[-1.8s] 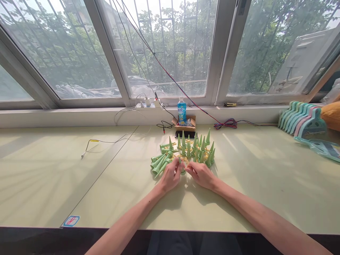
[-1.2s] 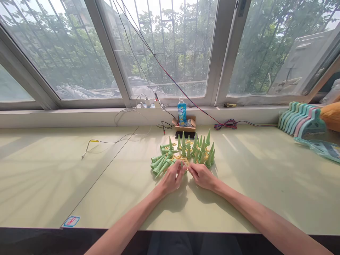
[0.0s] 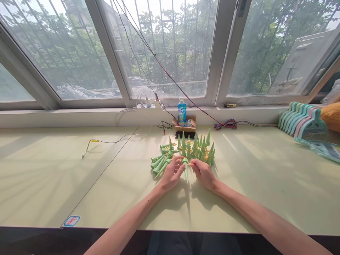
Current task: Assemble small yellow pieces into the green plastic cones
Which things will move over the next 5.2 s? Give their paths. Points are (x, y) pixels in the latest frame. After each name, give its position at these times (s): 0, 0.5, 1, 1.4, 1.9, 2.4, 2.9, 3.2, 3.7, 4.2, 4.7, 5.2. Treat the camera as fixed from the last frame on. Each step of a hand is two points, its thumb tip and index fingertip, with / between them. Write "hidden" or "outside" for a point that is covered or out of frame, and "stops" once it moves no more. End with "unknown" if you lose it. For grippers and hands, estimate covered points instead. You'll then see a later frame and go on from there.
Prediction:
left hand: (185, 165)/(185, 159) (186, 168)/(186, 160) (187, 168)/(186, 161) (187, 166)/(186, 162) (187, 166)/(185, 163) (187, 168)/(187, 162) (180, 160)/(182, 180) (179, 159)/(186, 182) (182, 161)/(185, 187) (181, 161)/(188, 184) (185, 164)/(180, 180) (187, 167)/(179, 176)
right hand: (193, 164)/(191, 168) (192, 164)/(194, 170) (192, 163)/(196, 171) (191, 164)/(194, 171) (190, 165)/(193, 170) (191, 164)/(194, 170) (194, 163)/(194, 169) (193, 166)/(192, 172) (192, 168)/(191, 172) (192, 168)/(192, 174) (193, 168)/(194, 175) (192, 167)/(195, 174)

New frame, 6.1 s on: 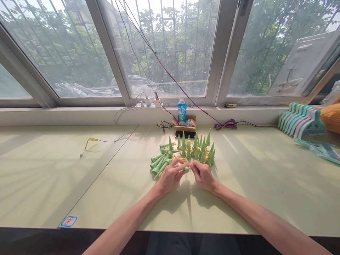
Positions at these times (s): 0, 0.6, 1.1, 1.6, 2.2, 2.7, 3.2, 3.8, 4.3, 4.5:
left hand: (186, 170)/(191, 166) (185, 167)/(189, 163) (186, 169)/(189, 169) (188, 169)/(187, 174) (186, 168)/(189, 167) (184, 161)/(185, 161) (186, 163)/(188, 167) (187, 168)/(186, 163) (188, 168)/(187, 160) (183, 162)/(185, 166)

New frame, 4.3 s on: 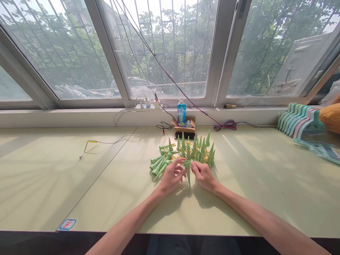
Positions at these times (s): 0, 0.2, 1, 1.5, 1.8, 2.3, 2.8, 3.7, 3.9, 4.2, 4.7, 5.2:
small yellow plastic valve: (191, 165) (193, 164) (190, 169) (190, 169) (189, 169) (190, 167) (189, 167) (188, 173) (189, 174) (190, 172) stops
left hand: (188, 169)/(187, 162) (183, 163)/(184, 168) (182, 162)/(189, 180) (186, 168)/(184, 178) (188, 172)/(184, 176) (188, 173)/(189, 172) (189, 172)/(183, 178) (189, 174)/(190, 176) (189, 174)/(191, 176) (189, 174)/(191, 174) (188, 174)/(189, 176) (190, 176)/(187, 179)
right hand: (192, 164)/(196, 173) (194, 163)/(196, 171) (192, 169)/(190, 175) (192, 168)/(197, 175) (191, 168)/(197, 175) (190, 166)/(195, 175) (190, 167)/(195, 175) (191, 173)/(196, 181) (192, 174)/(196, 182) (193, 172)/(197, 180) (190, 169)/(196, 177) (191, 172)/(197, 179)

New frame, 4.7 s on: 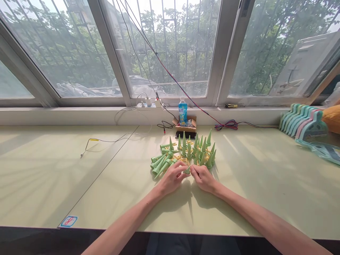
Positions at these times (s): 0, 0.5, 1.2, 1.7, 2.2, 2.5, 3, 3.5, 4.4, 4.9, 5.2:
left hand: (189, 173)/(189, 175) (191, 176)/(188, 178) (190, 176)/(190, 178) (190, 176)/(189, 178) (192, 175)/(190, 177) (191, 172)/(193, 173) (189, 165)/(189, 169) stops

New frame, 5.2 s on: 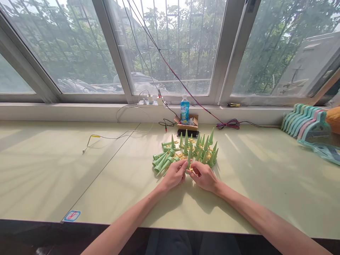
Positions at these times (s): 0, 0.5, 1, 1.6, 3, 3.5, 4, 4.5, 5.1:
green plastic cone: (189, 163) (188, 164) (189, 164) (188, 164) (182, 159) (182, 162) (183, 165) stops
small yellow plastic valve: (192, 171) (190, 171) (190, 171) (190, 171) (184, 164) hidden hidden hidden hidden
left hand: (189, 162)/(189, 172) (190, 164)/(189, 173) (190, 164)/(188, 173) (190, 165)/(188, 173) (186, 160)/(184, 161) (186, 162)/(184, 165) (184, 158)/(183, 157) (179, 156)/(179, 160) (181, 158)/(181, 167)
right hand: (190, 171)/(192, 172) (190, 172)/(192, 175) (190, 172)/(192, 175) (190, 172)/(193, 175) (188, 169)/(191, 164) (192, 167)/(191, 162) (192, 167)/(190, 165) (192, 167)/(193, 170) (193, 167)/(195, 170)

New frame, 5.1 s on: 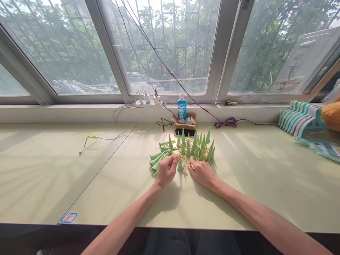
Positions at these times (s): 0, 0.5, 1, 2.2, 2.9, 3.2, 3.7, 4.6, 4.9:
right hand: (191, 166)/(192, 169) (191, 162)/(189, 165) (189, 167)/(187, 166) (191, 161)/(190, 162) (190, 163)/(187, 165) (189, 164)/(187, 165) (188, 165)/(185, 165) (187, 167)/(185, 168) (187, 166)/(186, 168)

